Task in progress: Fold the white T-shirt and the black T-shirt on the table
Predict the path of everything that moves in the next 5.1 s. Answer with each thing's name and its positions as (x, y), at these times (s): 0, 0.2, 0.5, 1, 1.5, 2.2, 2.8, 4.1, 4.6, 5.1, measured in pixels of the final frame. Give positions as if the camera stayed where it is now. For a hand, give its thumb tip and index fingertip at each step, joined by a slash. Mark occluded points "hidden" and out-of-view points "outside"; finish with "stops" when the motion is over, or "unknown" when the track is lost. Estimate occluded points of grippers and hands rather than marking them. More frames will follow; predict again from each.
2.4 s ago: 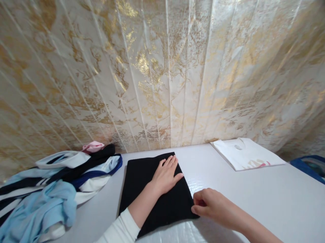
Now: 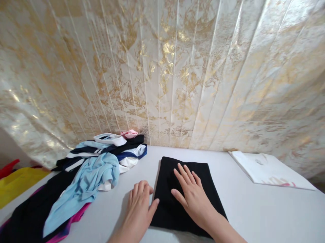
black T-shirt: (187, 192) (187, 191) (196, 197) (197, 200) (191, 188) (186, 198) (184, 194) (186, 203) (187, 201) (182, 195)
left hand: (154, 197)/(155, 195) (159, 190)/(158, 187) (171, 201)/(174, 189) (173, 203)/(172, 184) (163, 189)/(167, 178) (159, 207)/(164, 193) (160, 206)/(165, 186) (154, 211)/(155, 197) (165, 218)/(181, 196) (209, 229)/(215, 221)
right hand: (172, 189)/(172, 171) (173, 194)/(174, 176) (175, 190)/(176, 177) (186, 165)/(178, 164) (215, 175)/(212, 163) (208, 175)/(200, 167) (189, 168)/(182, 165) (225, 214)/(235, 221) (217, 197)/(212, 185) (203, 169)/(200, 166)

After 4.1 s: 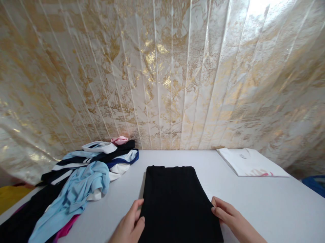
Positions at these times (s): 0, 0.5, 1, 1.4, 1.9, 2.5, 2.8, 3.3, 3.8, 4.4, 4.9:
black T-shirt: (175, 202) (176, 200) (173, 196) (173, 198) (176, 203) stops
left hand: (144, 214)/(146, 201) (155, 219)/(170, 197) (196, 224)/(202, 216) (199, 236)/(203, 218) (161, 206)/(165, 196) (160, 203)/(164, 204) (152, 187)/(153, 192) (163, 234)/(170, 231) (134, 186)/(129, 197) outside/(206, 219) outside/(208, 220)
right hand: (209, 208)/(219, 214) (204, 193)/(200, 183) (192, 169)/(190, 165) (192, 167)/(191, 168) (189, 190)/(184, 183) (189, 210)/(184, 211) (197, 196)/(192, 192) (207, 196)/(202, 195) (212, 194)/(208, 192) (202, 189)/(203, 192) (202, 190)/(204, 193)

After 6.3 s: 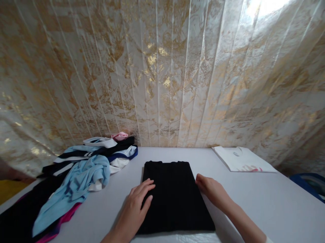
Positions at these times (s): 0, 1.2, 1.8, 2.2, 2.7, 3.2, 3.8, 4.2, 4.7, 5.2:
left hand: (150, 195)/(156, 186) (144, 196)/(151, 188) (159, 213)/(162, 213) (123, 174)/(119, 182) (190, 203)/(194, 189) (190, 200)/(191, 183) (193, 193)/(190, 173) (192, 198)/(193, 179) (192, 202)/(193, 180) (200, 211)/(204, 198)
right hand: (198, 181)/(200, 186) (176, 186)/(185, 208) (177, 195)/(172, 197) (195, 173)/(192, 173) (196, 181)/(201, 189) (194, 179)/(193, 177) (193, 171)/(194, 178) (192, 185)/(195, 177) (191, 172)/(191, 167) (189, 169)/(189, 165)

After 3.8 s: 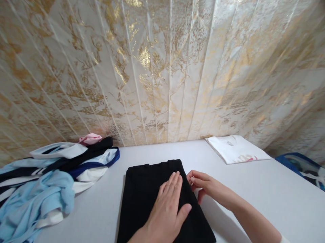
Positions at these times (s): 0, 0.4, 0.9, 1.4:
left hand: (189, 205)/(184, 178) (188, 212)/(188, 184) (189, 216)/(187, 185) (198, 226)/(202, 206)
right hand: (188, 179)/(190, 185) (188, 192)/(190, 181) (185, 175)/(185, 167) (183, 170)/(182, 165)

